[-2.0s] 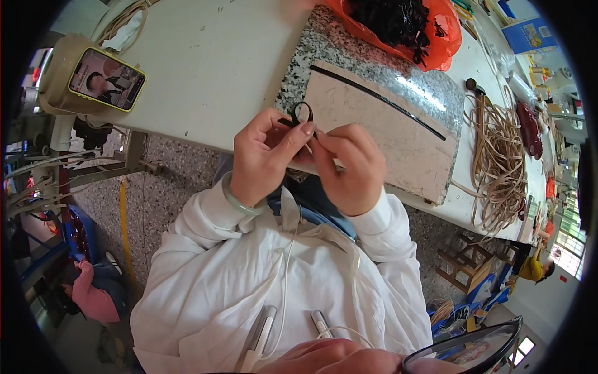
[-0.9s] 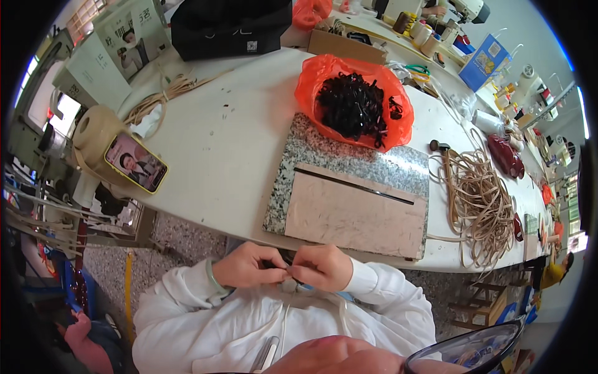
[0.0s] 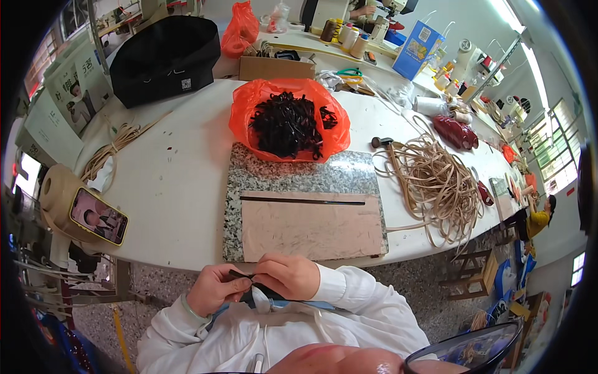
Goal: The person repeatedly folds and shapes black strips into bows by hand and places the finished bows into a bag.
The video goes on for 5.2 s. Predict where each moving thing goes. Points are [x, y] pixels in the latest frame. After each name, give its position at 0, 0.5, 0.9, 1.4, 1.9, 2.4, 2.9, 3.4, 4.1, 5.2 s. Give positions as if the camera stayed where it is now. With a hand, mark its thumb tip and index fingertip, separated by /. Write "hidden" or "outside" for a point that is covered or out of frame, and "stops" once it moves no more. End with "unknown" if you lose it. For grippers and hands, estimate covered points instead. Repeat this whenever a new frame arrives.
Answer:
black strip tied into a bow: [250, 278] [257, 246] [258, 252] [262, 266] [262, 265] [259, 253] [251, 245] [248, 249] [257, 250] hidden
glossy black strip: [303, 201] [303, 201] [303, 201] [303, 201] [303, 201] [303, 201] [303, 201] [303, 201] [303, 201] [290, 198]
left hand: [247, 281]/[249, 283] [250, 251]/[251, 251] [239, 250]/[245, 248] [234, 261]/[251, 266] [231, 260]/[255, 262] [249, 253]/[252, 257] [243, 249]/[246, 250] [258, 251]/[262, 249] [245, 249]/[254, 255] [204, 330]/[207, 310]
right hand: [261, 280]/[263, 274] [269, 239]/[262, 247] [274, 249]/[264, 239] [263, 275]/[264, 265] [264, 274]/[265, 264] [276, 243]/[268, 247] [272, 249]/[267, 253] [265, 263]/[267, 266] [279, 240]/[275, 245] [322, 202]/[325, 193]

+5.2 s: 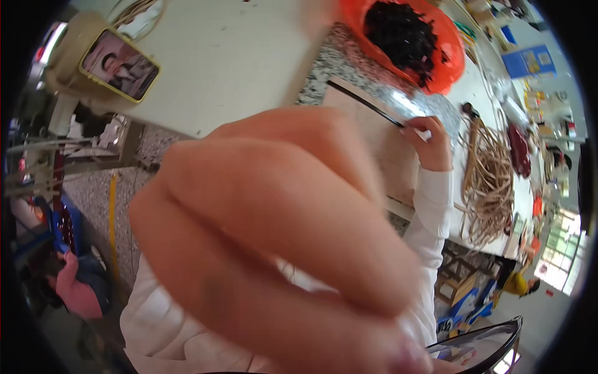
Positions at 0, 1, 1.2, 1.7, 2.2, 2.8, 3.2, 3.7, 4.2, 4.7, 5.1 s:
glossy black strip: [376, 108] [357, 143] [335, 143] [331, 148] [340, 152] [314, 141] [329, 145] [337, 162] [334, 156] [331, 149] [334, 144]
left hand: [306, 314]/[323, 271] [344, 146]/[340, 142] [313, 165]/[318, 164] [295, 181]/[295, 174] [321, 197]/[320, 186] [307, 146]/[310, 143] [316, 149]/[328, 148] [320, 163]/[328, 164] [318, 152]/[329, 147] [317, 154]/[328, 142] [323, 156]/[330, 142]
right hand: [406, 131]/[412, 125] [374, 144]/[369, 146] [343, 151]/[336, 152] [352, 154]/[343, 145] [346, 174]/[343, 159] [333, 157]/[328, 159] [342, 166]/[338, 165] [345, 166]/[343, 155] [356, 164]/[347, 155] [337, 165]/[338, 163] [339, 156]/[338, 154]

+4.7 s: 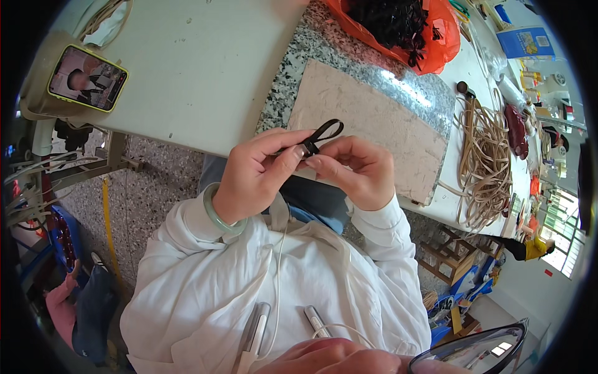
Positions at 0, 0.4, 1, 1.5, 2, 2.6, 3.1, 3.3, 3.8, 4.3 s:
glossy black strip: [312, 143] [315, 138] [319, 162] [311, 151] [307, 146] [313, 156] [305, 189] [303, 184] [295, 167] [292, 161]
left hand: [294, 152]/[307, 137] [302, 155]/[308, 138] [304, 167]/[316, 166] [302, 155]/[312, 154] [297, 140]/[303, 148] [288, 154]/[293, 159] [300, 193]/[295, 191] [293, 186]/[287, 187] [281, 173]/[285, 170] [282, 170]/[281, 165]
right hand: [317, 162]/[319, 159] [320, 153]/[318, 150] [326, 138]/[319, 131] [322, 157]/[316, 159] [322, 159]/[324, 152] [338, 161]/[333, 162] [311, 187]/[313, 187] [312, 177]/[311, 184] [309, 176]/[307, 167] [315, 164]/[302, 174]

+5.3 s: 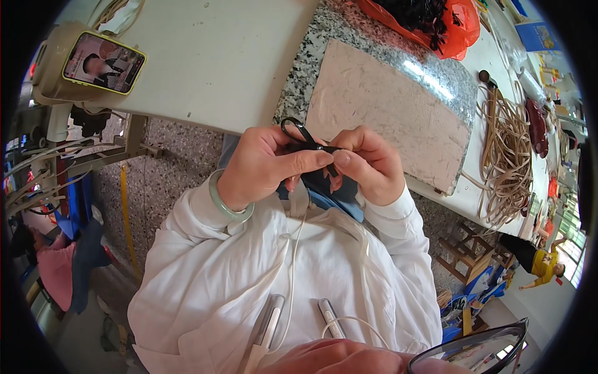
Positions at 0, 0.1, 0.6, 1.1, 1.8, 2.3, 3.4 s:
glossy black strip: [316, 148] [319, 154] [333, 155] [357, 141] [357, 150] [364, 139] [343, 124]
left hand: [322, 155]/[321, 154] [326, 160]/[325, 159] [321, 173]/[333, 155] [359, 146]/[351, 149] [355, 153]/[350, 159] [349, 147]/[345, 150] [327, 133]/[329, 126]
right hand: [340, 155]/[338, 158] [344, 162]/[343, 163] [347, 159]/[349, 157] [370, 152]/[371, 151] [373, 157]/[376, 161] [376, 154]/[378, 156] [370, 131]/[354, 143]

